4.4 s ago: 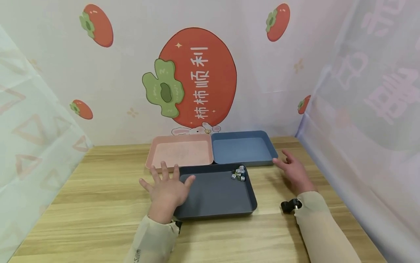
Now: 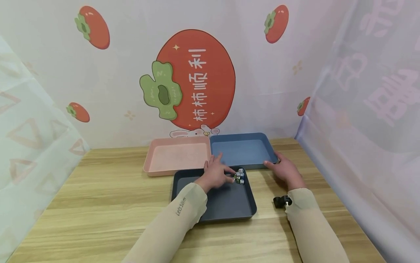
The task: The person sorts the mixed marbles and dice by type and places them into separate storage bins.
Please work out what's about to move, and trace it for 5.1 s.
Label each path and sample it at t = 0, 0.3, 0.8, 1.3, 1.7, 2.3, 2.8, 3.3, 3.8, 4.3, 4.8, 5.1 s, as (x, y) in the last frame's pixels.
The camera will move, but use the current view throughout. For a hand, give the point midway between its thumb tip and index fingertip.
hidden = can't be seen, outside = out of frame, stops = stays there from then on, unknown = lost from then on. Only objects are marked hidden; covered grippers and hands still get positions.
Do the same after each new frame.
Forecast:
small white die: (233, 179) (233, 179) (232, 180) (231, 181) (231, 181) (231, 180) (230, 174) (224, 161) (194, 146) (177, 145) (176, 143) (171, 145)
left hand: (235, 179) (234, 181) (233, 183) (233, 184) (232, 185) (233, 183) (231, 177) (225, 164) (195, 148) (176, 147) (174, 141) (173, 138)

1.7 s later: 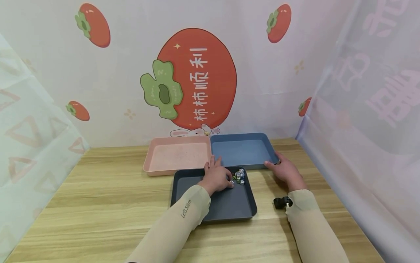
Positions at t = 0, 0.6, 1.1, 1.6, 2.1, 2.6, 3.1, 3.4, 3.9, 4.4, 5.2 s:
small white die: (232, 182) (232, 180) (231, 175) (225, 161) (195, 146) (178, 145) (177, 143) (171, 145) stops
left hand: (233, 185) (234, 183) (231, 177) (225, 164) (195, 148) (176, 146) (174, 141) (173, 138) (180, 136) (213, 145) (231, 173)

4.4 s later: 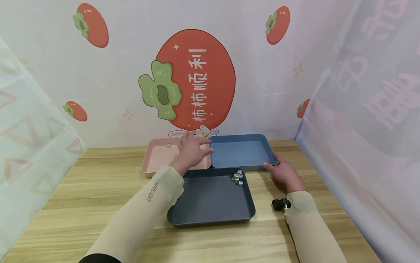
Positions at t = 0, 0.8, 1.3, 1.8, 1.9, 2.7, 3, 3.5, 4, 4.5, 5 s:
dark glass marble: hidden hidden hidden hidden hidden hidden (230, 180) (231, 177) (230, 164) (219, 156) hidden
left hand: (212, 146) (230, 174) (231, 176) stops

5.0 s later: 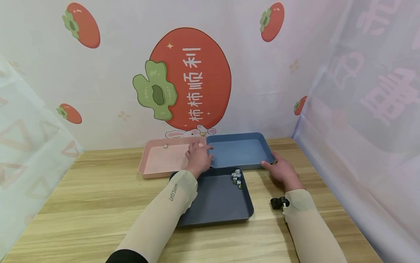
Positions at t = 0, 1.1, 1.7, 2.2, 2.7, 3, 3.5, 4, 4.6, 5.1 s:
green glass marble: (240, 186) (240, 186) (240, 186) (240, 186) (240, 185) (239, 185) (238, 185) (237, 182) (230, 168) (211, 151)
left hand: (213, 153) (226, 157) (238, 176) (240, 185) (240, 188) (241, 189) (241, 191) (239, 188) (231, 171) (212, 153)

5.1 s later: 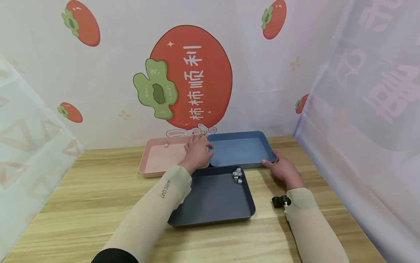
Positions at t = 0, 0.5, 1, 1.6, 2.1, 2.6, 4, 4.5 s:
green glass marble: (213, 150) (213, 154) (215, 162) hidden hidden hidden hidden hidden
left hand: (213, 152) (214, 154) (214, 152) (216, 155) (225, 165) (234, 172) (235, 175) (231, 173)

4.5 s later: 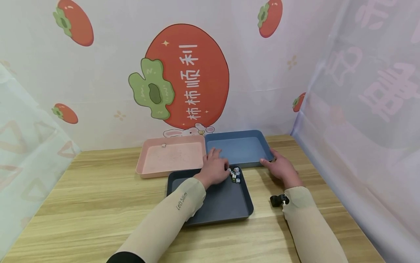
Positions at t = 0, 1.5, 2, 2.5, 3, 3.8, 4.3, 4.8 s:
small white die: (229, 169) (173, 140) (161, 144) (166, 153) stops
left hand: (228, 172) (171, 142) (159, 146) (154, 147) (156, 149) (206, 152) (232, 177) (235, 182)

